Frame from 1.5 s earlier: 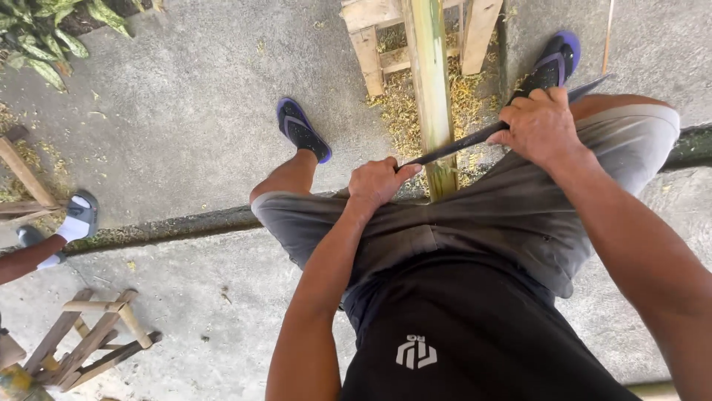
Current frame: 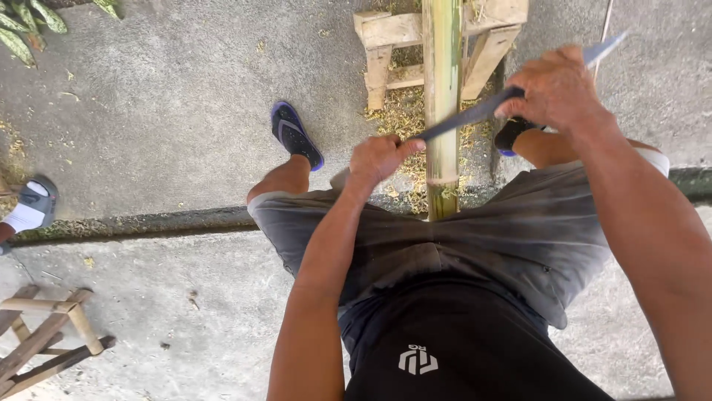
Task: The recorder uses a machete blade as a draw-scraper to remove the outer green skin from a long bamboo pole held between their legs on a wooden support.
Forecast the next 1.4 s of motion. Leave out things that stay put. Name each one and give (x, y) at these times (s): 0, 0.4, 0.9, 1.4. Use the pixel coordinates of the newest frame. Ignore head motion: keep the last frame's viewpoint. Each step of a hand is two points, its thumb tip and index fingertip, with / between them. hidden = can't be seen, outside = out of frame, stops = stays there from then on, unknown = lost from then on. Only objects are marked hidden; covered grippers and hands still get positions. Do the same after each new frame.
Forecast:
long dark machete: (481, 111) (470, 127) (463, 55) (487, 97)
left hand: (423, 143)/(395, 157) (417, 149)/(387, 166) (424, 100)/(404, 124) (425, 133)/(401, 142)
right hand: (500, 121)/(510, 105) (491, 133)/(515, 120) (476, 100)/(503, 70) (509, 108)/(536, 90)

